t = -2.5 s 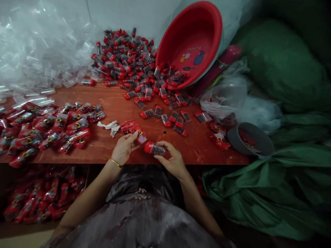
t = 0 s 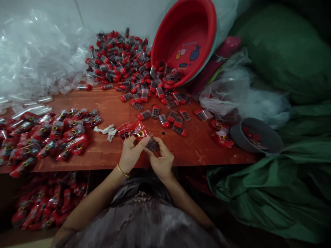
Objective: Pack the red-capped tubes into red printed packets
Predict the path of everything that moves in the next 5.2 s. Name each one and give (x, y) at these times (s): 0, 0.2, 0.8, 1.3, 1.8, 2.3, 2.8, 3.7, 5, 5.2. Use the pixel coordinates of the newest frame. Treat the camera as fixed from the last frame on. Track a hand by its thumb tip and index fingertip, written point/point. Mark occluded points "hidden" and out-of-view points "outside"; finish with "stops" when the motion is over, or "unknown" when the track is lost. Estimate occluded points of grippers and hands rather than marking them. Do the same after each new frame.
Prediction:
red-capped tube: (151, 144) (153, 147) (152, 146) (158, 147) (158, 145) (154, 149) (155, 147) (162, 145) hidden hidden
red printed packet: (141, 130) (143, 134) (145, 130) (147, 134) (147, 130) (143, 132) (145, 130) (153, 131) (165, 143) (164, 145)
left hand: (150, 138)/(150, 139) (152, 139)/(152, 140) (154, 140)/(154, 140) (158, 141)/(160, 143) (158, 139)/(156, 140) (158, 135)/(162, 142) (158, 135)/(160, 140) (165, 141)/(163, 141) (155, 150)/(161, 145) (156, 151)/(161, 146)
right hand: (145, 148)/(149, 139) (146, 149)/(151, 139) (156, 148)/(151, 149) (155, 149)/(152, 149) (156, 150)/(157, 143) (151, 150)/(155, 139) (153, 151)/(156, 141) (160, 147)/(156, 145) (158, 149)/(160, 143) (156, 148)/(159, 147)

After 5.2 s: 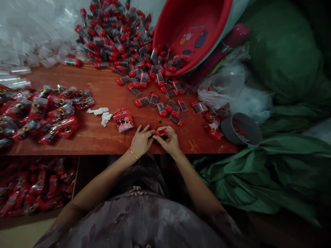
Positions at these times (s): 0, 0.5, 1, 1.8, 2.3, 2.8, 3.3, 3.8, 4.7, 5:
red printed packet: (161, 132) (160, 129) (159, 130) (135, 132) hidden hidden hidden hidden hidden hidden
red-capped tube: (162, 109) (162, 109) (162, 109) (162, 109) (162, 109) (160, 107) (159, 113) (161, 116) (164, 119) (164, 119)
red printed packet: hidden hidden hidden hidden hidden hidden hidden hidden (125, 119) (126, 109)
crumpled white cloth: (101, 114) (101, 114) (101, 114) (101, 114) (101, 114) (103, 113) (101, 118) (94, 122) stops
left hand: (151, 138)/(157, 134) (158, 134)/(159, 128) (158, 136)/(159, 130) (140, 136)/(138, 135) unknown
right hand: (153, 135)/(155, 135) (158, 135)/(157, 132) (163, 135)/(160, 136) (165, 135)/(162, 132) (165, 132)/(161, 130) (156, 115)/(159, 106) (157, 116)/(160, 109) (157, 121)/(161, 114) (131, 119)/(131, 117) (131, 113)/(130, 120)

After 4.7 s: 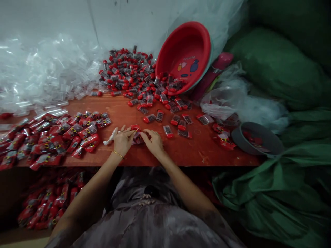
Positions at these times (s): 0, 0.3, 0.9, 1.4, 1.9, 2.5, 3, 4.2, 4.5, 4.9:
red-capped tube: (168, 132) (168, 132) (168, 132) (168, 132) (170, 141) (162, 149) (157, 145) (149, 140) hidden hidden
red printed packet: (137, 134) (137, 126) (147, 133) (148, 135) (146, 138) (151, 139) (146, 136) (143, 138) (142, 137) hidden
left hand: (134, 133)/(136, 132) (138, 131)/(136, 124) (150, 134)/(147, 136) (148, 133)/(145, 136) (147, 133)/(147, 138) (154, 139)/(152, 139) (156, 141)/(153, 140) (151, 141)/(153, 149) (148, 139)/(152, 143) (97, 120)/(107, 122)
right hand: (142, 133)/(142, 132) (141, 128)/(141, 134) (153, 136)/(150, 142) (171, 133)/(164, 129) (175, 142)/(171, 143) (169, 150)/(165, 154) (163, 149)/(158, 152) (150, 146)/(150, 150) (147, 144)/(153, 151) (176, 133)/(179, 133)

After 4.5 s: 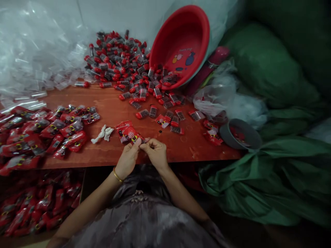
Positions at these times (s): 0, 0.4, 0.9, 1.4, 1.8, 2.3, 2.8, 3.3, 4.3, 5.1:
red-capped tube: (177, 130) (174, 129) (161, 132) (161, 132) (161, 132) (161, 132) (161, 133) (163, 133) (160, 135) (165, 144)
red printed packet: hidden hidden hidden hidden hidden hidden (126, 129) (133, 130) (141, 134) (141, 139)
crumpled white cloth: (103, 134) (103, 134) (107, 131) (111, 129) (107, 134) stops
left hand: (141, 138)/(145, 141) (81, 116)/(94, 118) (110, 134)/(107, 129) (109, 129)/(112, 122) (121, 124)/(125, 122) (124, 124)/(125, 121) (125, 135)/(127, 132) (135, 136)/(134, 126) (142, 135)/(138, 137) (143, 136)/(140, 141)
right hand: (139, 143)/(146, 149) (169, 129)/(171, 129) (163, 136)/(166, 130) (164, 136)/(165, 129) (164, 136)/(165, 129) (163, 136)/(165, 129) (164, 136)/(166, 130) (137, 135)/(133, 139) (157, 135)/(162, 129) (168, 145)/(165, 148)

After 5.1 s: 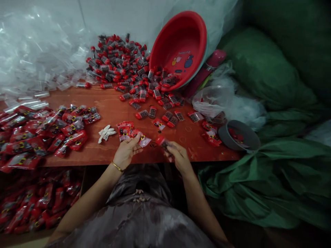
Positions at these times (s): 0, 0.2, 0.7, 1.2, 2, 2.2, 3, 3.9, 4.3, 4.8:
red printed packet: (159, 125) (159, 125) (159, 125) (159, 125) (159, 125) (159, 125) (159, 125) (149, 129) (148, 135) (146, 137)
red-capped tube: (163, 143) (159, 153) (157, 149) (156, 145) (149, 142) (148, 143) hidden hidden hidden hidden
red printed packet: (140, 138) (143, 140) (144, 136) (145, 132) (138, 131) (138, 132) hidden hidden hidden hidden
red-capped tube: (172, 122) (172, 122) (172, 122) (172, 122) (172, 122) (172, 122) (170, 128) (170, 133) (170, 135) (170, 135)
left hand: (142, 135)/(139, 140) (145, 137)/(143, 141) (150, 142)/(147, 140) (152, 142)/(151, 141) (148, 135)/(147, 137) (149, 137)/(148, 140) (76, 117)/(88, 118) (151, 136)/(148, 133) (149, 138)/(148, 138) (149, 137)/(147, 140)
right hand: (166, 145)/(164, 147) (162, 156)/(159, 158) (158, 151)/(156, 155) (153, 148)/(149, 149) (148, 147)/(146, 147) (146, 147)/(145, 147) (166, 129)/(171, 123) (152, 133)/(151, 129) (153, 138)/(150, 139) (153, 139)/(149, 143)

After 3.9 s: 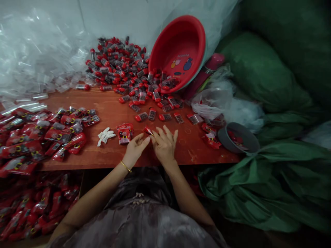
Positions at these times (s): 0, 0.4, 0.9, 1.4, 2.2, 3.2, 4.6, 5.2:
red printed packet: (149, 132) (148, 139) (146, 141) (146, 141) (148, 147) (146, 134) (141, 134) (138, 136)
red-capped tube: (170, 135) (170, 139) (170, 139) (166, 140) (161, 157) (155, 150) (150, 144) hidden
left hand: (151, 139)/(147, 136) (148, 141)/(148, 141) (149, 141)/(146, 143) (145, 137)/(143, 142) (152, 145)/(150, 147) (150, 140)/(149, 142) (150, 136)/(149, 139) (147, 137)/(147, 139)
right hand: (152, 136)/(151, 131) (153, 141)/(150, 142) (153, 143)/(149, 146) (171, 143)/(167, 138) (163, 159)/(161, 161) (154, 153)/(152, 150) (150, 148)/(148, 146) (143, 145)/(141, 144)

